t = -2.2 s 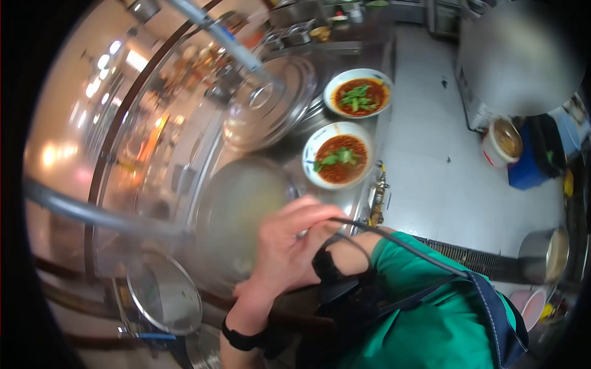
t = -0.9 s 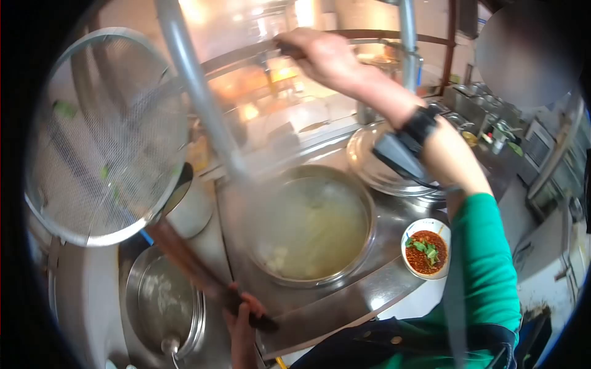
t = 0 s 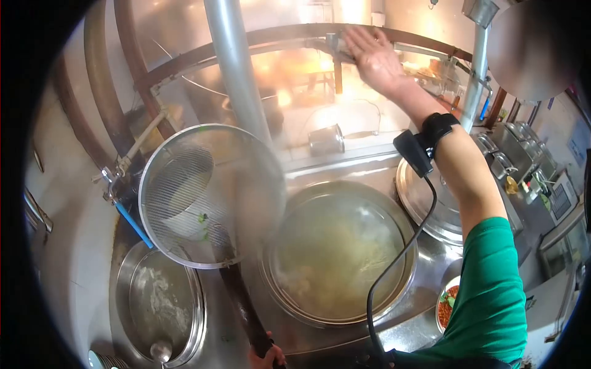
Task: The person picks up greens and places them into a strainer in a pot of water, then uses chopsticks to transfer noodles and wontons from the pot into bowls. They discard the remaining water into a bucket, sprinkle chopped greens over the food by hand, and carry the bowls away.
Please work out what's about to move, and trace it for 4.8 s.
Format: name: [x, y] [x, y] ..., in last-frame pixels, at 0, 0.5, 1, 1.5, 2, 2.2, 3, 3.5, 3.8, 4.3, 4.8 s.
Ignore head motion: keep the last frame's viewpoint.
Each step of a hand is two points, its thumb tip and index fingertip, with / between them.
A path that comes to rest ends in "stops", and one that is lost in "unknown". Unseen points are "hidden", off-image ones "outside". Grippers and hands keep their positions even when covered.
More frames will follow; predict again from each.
mesh strainer with wooden handle: [212, 196] [227, 204] [236, 207] [246, 212] [283, 214] [277, 212] [289, 194] [265, 201] [252, 205] [265, 217] [318, 240]
pair of long dark chopsticks: [411, 76] [416, 76] [384, 91] [369, 162] [355, 294] [353, 295] [366, 227] [373, 227] [365, 243] [366, 196] [391, 216]
portion of yellow noodles: hidden hidden hidden hidden hidden hidden hidden [352, 231] [326, 225] [320, 199] [336, 241]
left hand: [275, 347]/[275, 347] [275, 345]/[274, 347] [275, 345]/[275, 342] [275, 352]/[277, 351] [293, 349]/[290, 337] [289, 349]/[284, 334] [264, 313]/[260, 311] [262, 317]/[256, 308] [261, 327]/[253, 316] [274, 332]/[270, 328] [304, 336]/[305, 328]
right hand: [363, 54]/[350, 35] [353, 49]/[346, 34] [349, 41]/[346, 26] [376, 135]/[383, 122] [357, 300]/[355, 294] [355, 298]/[352, 294] [364, 229]/[355, 224] [377, 223]/[375, 221] [378, 243]/[376, 243] [405, 204]/[401, 203] [402, 206]/[398, 199]

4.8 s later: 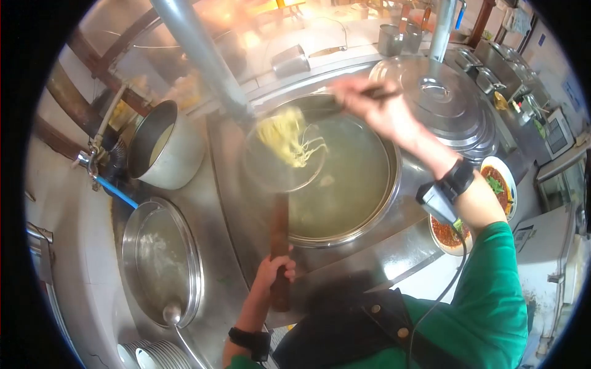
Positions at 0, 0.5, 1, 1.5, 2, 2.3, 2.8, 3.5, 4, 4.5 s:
mesh strainer with wooden handle: [285, 152] [254, 128] [239, 132] [227, 148] [270, 151] [286, 149] [280, 148] [334, 158] [333, 154] [320, 144]
pair of long dark chopsticks: [342, 102] [333, 205] [333, 138] [330, 148] [343, 55] [373, 117] [374, 146] [413, 134] [393, 148] [376, 147]
portion of yellow noodles: [284, 137] [267, 131] [249, 137] [239, 152] [281, 157] [299, 155] [289, 146] [342, 163] [336, 158] [323, 151]
left hand: [287, 258]/[288, 249] [268, 240]/[269, 228] [256, 248]/[256, 237] [250, 268]/[249, 255] [278, 255]/[277, 245] [286, 251]/[288, 246] [256, 221]/[257, 215] [300, 243]/[304, 241] [302, 232]/[303, 230] [302, 221]/[301, 218]
right hand: [351, 88]/[347, 83] [338, 206]/[331, 205] [337, 132]/[334, 126] [363, 153]/[360, 152] [412, 54]/[404, 52] [393, 96]/[388, 94] [373, 137]/[370, 135] [432, 124]/[429, 121] [406, 143]/[401, 140] [376, 155]/[373, 149]

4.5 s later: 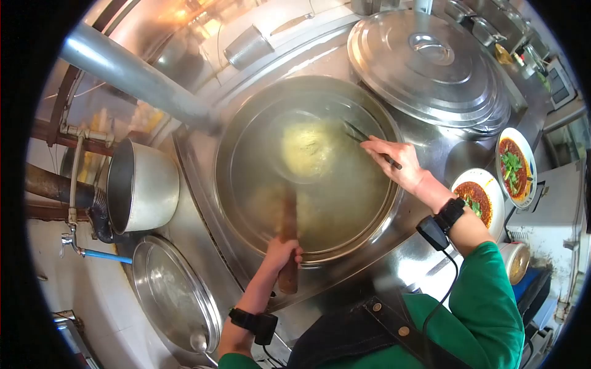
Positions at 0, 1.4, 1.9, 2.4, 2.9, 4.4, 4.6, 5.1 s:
mesh strainer with wooden handle: [300, 146] [285, 152] [282, 162] [262, 183] [267, 224] [417, 192] [474, 199] [513, 196]
pair of long dark chopsticks: [371, 145] [354, 147] [378, 147] [413, 201] [386, 198] [487, 245] [505, 249] [520, 282]
portion of yellow noodles: [307, 149] [295, 151] [296, 161] [277, 182] [280, 205] [392, 159] [435, 164] [472, 196]
left hand: [297, 243]/[296, 238] [292, 253]/[295, 243] [296, 276]/[301, 263] [292, 308]/[295, 293] [296, 334]/[298, 319] [328, 340]/[338, 320] [350, 338]/[361, 320] [369, 309]/[369, 299]
right hand: [373, 155]/[367, 149] [369, 150]/[365, 142] [396, 151]/[392, 150] [455, 206]/[453, 176] [444, 207]/[438, 193] [518, 268]/[519, 251] [527, 281]/[528, 268] [531, 315]/[533, 304]

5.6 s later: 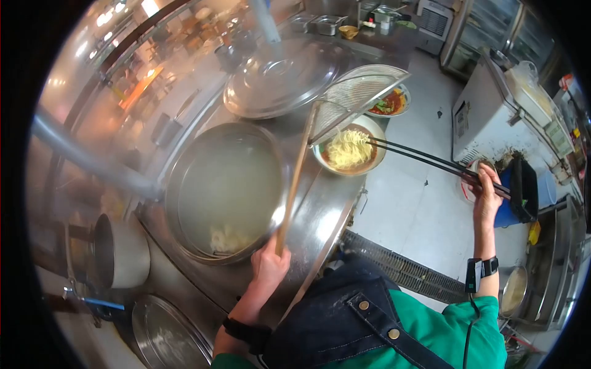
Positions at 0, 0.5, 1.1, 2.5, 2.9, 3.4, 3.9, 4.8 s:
mesh strainer with wooden handle: [358, 101] [226, 123] [212, 198] [212, 202] [201, 216] [198, 219] [195, 221] [200, 217]
pair of long dark chopsticks: [436, 162] [388, 131] [249, 162] [273, 131] [281, 170] [265, 120] [273, 183] [254, 209]
batch of wontons: [229, 240] [229, 240] [229, 240] [221, 197] [213, 209] [209, 211] [207, 210] [212, 210]
left hand: [284, 248]/[278, 227] [218, 274]/[207, 260] [164, 276]/[161, 262] [227, 304]/[235, 299] [252, 322]/[253, 311] [259, 318]/[260, 305] [267, 309]/[269, 297] [270, 312]/[271, 300]
right hand: [484, 171]/[482, 164] [439, 125]/[434, 117] [248, 165]/[244, 164] [285, 120]/[281, 111] [297, 153]/[292, 136] [308, 112]/[306, 109] [313, 166]/[311, 162] [289, 201]/[287, 198]

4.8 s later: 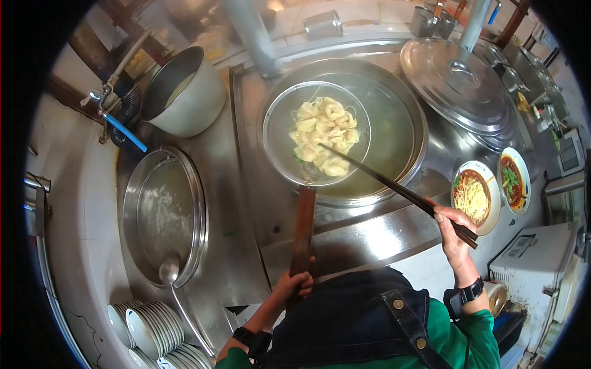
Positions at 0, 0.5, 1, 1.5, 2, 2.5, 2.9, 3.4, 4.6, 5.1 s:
mesh strainer with wooden handle: [317, 134] [316, 133] [317, 134] [317, 134] [317, 134] [318, 133] [319, 134] [319, 133] [297, 144] [281, 134]
pair of long dark chopsticks: [399, 189] [389, 198] [382, 190] [404, 190] [414, 185] [398, 174] [407, 174] [392, 179] [456, 122] [453, 189]
batch of wontons: [324, 135] [323, 135] [324, 136] [324, 137] [324, 138] [324, 139] [324, 139] [324, 139] [307, 150] [287, 142]
left hand: [307, 275]/[312, 260] [307, 274]/[312, 260] [306, 275]/[312, 261] [307, 276]/[312, 262] [307, 276]/[312, 262] [306, 275]/[312, 262] [306, 274]/[310, 259] [306, 275]/[311, 261] [277, 291]/[279, 277] [280, 280]/[283, 263]
right hand: [436, 216]/[437, 212] [425, 226]/[424, 221] [412, 222]/[410, 217] [434, 223]/[433, 217] [446, 218]/[444, 214] [428, 205]/[427, 200] [437, 203]/[437, 199] [423, 204]/[422, 198] [485, 140]/[483, 138] [482, 201]/[479, 193]

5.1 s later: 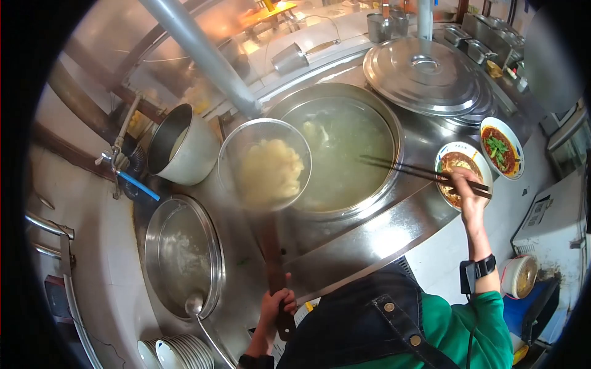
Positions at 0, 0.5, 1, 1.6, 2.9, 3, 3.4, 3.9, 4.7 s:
mesh strainer with wooden handle: [265, 166] [413, 105] [509, 112] [513, 110] [514, 103] [513, 102] [514, 102] [487, 99] [472, 125]
pair of long dark chopsticks: [425, 173] [490, 171] [534, 182] [535, 187] [538, 200] [538, 204] [541, 189] [552, 199] [531, 216]
batch of wontons: [271, 172] [404, 114] [490, 117] [499, 127] [505, 152] stops
left hand: [287, 290]/[289, 276] [356, 240]/[365, 224] [457, 192]/[458, 185] [462, 190]/[462, 188] [457, 192]/[456, 191] [457, 192]/[455, 191] [461, 194]/[461, 188] [417, 214]/[419, 198] [354, 240]/[351, 215]
right hand: [456, 175]/[453, 169] [519, 199]/[517, 189] [550, 212]/[548, 205] [547, 215]/[547, 209] [542, 223]/[544, 217] [542, 227]/[545, 221] [549, 210]/[552, 205] [567, 241]/[568, 235] [556, 267]/[559, 256]

